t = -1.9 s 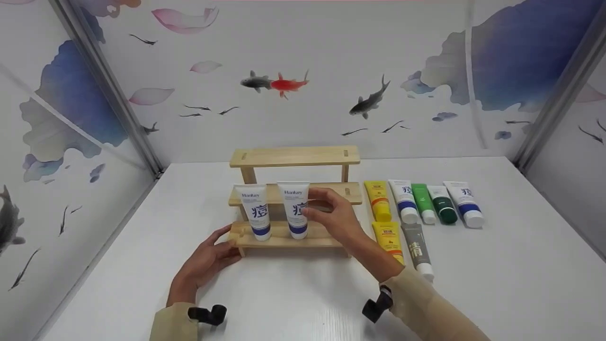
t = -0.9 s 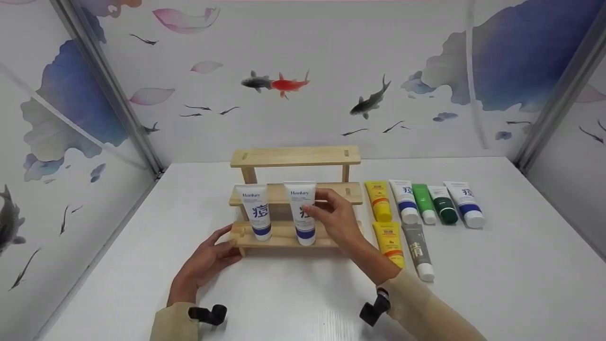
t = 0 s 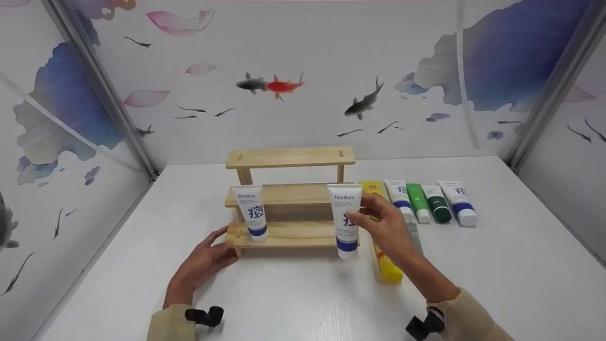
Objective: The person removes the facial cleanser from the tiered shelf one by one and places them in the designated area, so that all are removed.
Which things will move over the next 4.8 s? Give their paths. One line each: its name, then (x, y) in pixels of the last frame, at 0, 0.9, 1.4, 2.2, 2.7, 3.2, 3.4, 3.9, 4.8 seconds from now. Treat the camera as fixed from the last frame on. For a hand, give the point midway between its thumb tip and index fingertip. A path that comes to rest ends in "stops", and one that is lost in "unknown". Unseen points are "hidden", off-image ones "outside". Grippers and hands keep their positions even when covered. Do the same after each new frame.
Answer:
white and blue cleanser tube: (346, 220) (407, 208) (435, 220) (437, 240) (438, 252) stops
right hand: (353, 205) (417, 183) (439, 194) (439, 216) (443, 229) (441, 230) (443, 230) (438, 216) (368, 194)

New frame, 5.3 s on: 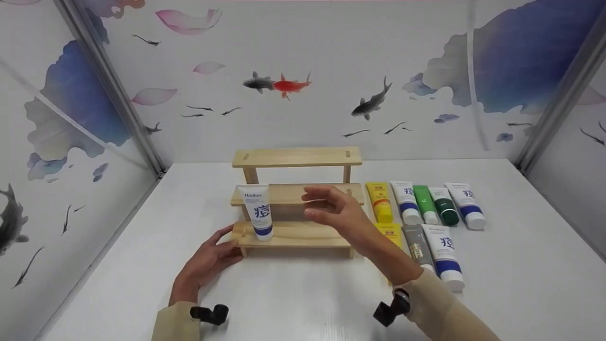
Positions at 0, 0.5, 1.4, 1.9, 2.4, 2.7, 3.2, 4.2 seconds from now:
white and blue cleanser tube: (259, 212) (259, 212) (258, 212) (282, 212) (328, 209) (358, 211) (413, 220) (474, 231)
right hand: (310, 202) (283, 203) (263, 204) (288, 202) (332, 197) (363, 197) (420, 201) (479, 210)

